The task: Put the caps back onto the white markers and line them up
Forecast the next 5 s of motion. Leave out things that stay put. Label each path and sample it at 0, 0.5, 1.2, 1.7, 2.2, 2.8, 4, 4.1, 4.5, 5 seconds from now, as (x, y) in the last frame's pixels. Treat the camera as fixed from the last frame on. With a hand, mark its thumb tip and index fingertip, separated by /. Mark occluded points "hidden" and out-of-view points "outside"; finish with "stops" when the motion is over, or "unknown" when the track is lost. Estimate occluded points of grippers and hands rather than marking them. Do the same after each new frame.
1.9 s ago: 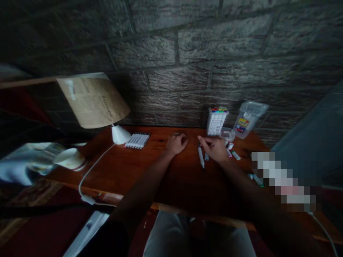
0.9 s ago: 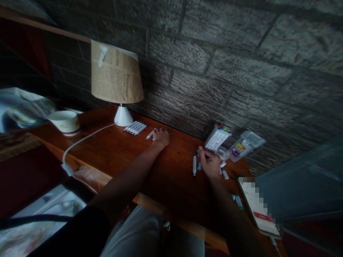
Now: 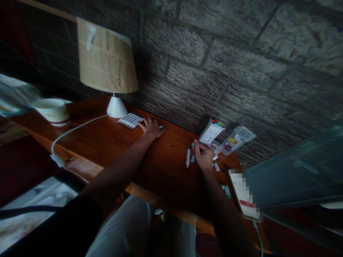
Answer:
white marker with grey end: (160, 128) (175, 132) (180, 138) (178, 139) (180, 138) (178, 139) (179, 137) (179, 138) (183, 138) (185, 140)
left hand: (165, 127)/(156, 119) (176, 135)/(174, 131) (180, 139)/(179, 136) (180, 139)/(179, 135) (180, 140)/(180, 136) (181, 140)/(180, 136) (179, 138)/(178, 137) (180, 138)/(178, 137) (185, 130)/(186, 134) (187, 135)/(188, 137)
right hand: (196, 139)/(193, 149) (194, 140)/(192, 149) (188, 142)/(188, 150) (188, 143)/(187, 151) (187, 144)/(186, 151) (187, 144)/(186, 151) (187, 145)/(186, 151) (187, 145)/(187, 148) (192, 151)/(194, 151) (190, 146)/(191, 144)

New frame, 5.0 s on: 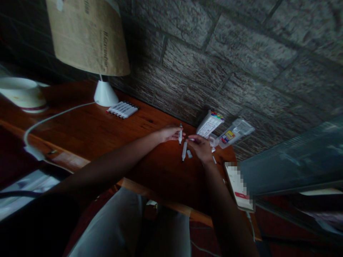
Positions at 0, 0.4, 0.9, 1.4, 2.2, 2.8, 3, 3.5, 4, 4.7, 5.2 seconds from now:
right hand: (186, 141)/(187, 138) (186, 142)/(186, 137) (193, 140)/(192, 139) (190, 145)/(188, 146) (186, 146)/(187, 148) (186, 146)/(186, 147) (186, 146)/(187, 147) (200, 134)/(200, 137) (188, 137)/(189, 143) stops

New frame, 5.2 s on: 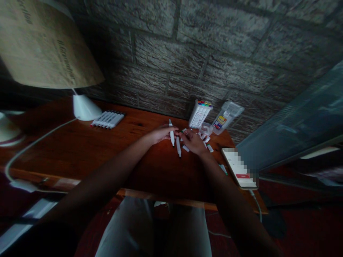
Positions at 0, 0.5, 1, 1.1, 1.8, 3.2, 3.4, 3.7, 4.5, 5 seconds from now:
white marker with grey end: (171, 133) (171, 135) (172, 133) (171, 134) (170, 132) (175, 130) (175, 131) (177, 128) (188, 132) (195, 129)
left hand: (178, 128)/(179, 130) (177, 131)/(178, 130) (178, 128)/(178, 129) (179, 126)/(178, 129) (177, 122)/(175, 127) (181, 123)/(179, 127) (182, 124)/(181, 128) (174, 113)/(179, 128) (180, 137)/(179, 140) (179, 137)/(178, 140)
right hand: (181, 133)/(183, 138) (180, 133)/(183, 138) (180, 134)/(183, 138) (180, 136)/(183, 138) (185, 137)/(186, 137) (176, 133)/(180, 133) (175, 136)/(180, 134) (179, 133)/(180, 129) (182, 134)/(182, 134) (188, 129)/(188, 130)

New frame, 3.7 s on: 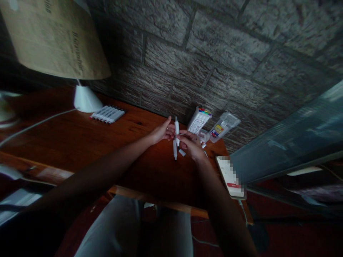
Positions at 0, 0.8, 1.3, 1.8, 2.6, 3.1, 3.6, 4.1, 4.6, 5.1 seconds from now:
white marker with grey end: (177, 131) (186, 136) (193, 134) (190, 133) (189, 136) (186, 139) (186, 135) (188, 135) (186, 137) (185, 136)
left hand: (175, 116)/(178, 131) (177, 140)/(176, 142) (177, 139)/(175, 142) (177, 140)/(175, 142) (175, 139)/(172, 141) stops
right hand: (178, 136)/(179, 132) (180, 137)/(180, 137) (187, 133)/(187, 134) (183, 135)/(183, 135) (178, 139)/(179, 137) (173, 143)/(175, 143) (175, 138)/(179, 142) (177, 138)/(178, 141) (177, 141)/(177, 143) (175, 140)/(179, 145)

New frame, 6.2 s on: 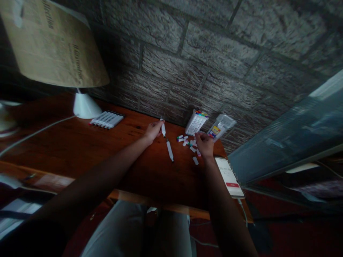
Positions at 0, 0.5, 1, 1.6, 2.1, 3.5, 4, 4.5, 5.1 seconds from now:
right hand: (196, 133)/(194, 135) (183, 141)/(181, 140) (179, 139)/(179, 139) (207, 133)/(204, 133) (190, 143)/(192, 144) (191, 138)/(189, 138) (214, 132)/(212, 132) (217, 129)/(211, 131) (214, 147)/(215, 149)

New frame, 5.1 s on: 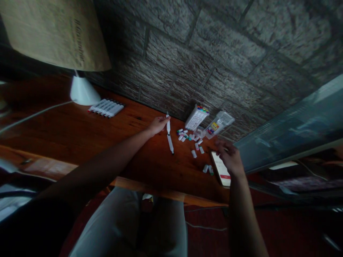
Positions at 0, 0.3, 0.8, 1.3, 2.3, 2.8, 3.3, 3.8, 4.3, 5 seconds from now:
white marker cap: (205, 168) (206, 167) (193, 149) (180, 132) (177, 131) (177, 133) (175, 133) (177, 132) (173, 135) (173, 135)
right hand: (214, 142)/(214, 143) (207, 170)/(208, 166) (198, 150)/(197, 150) (178, 133)/(178, 129) (177, 133)/(177, 130) (174, 136)/(177, 132) (173, 136)/(175, 133) (175, 132)/(175, 132) (171, 137)/(171, 137) (171, 138)/(171, 138)

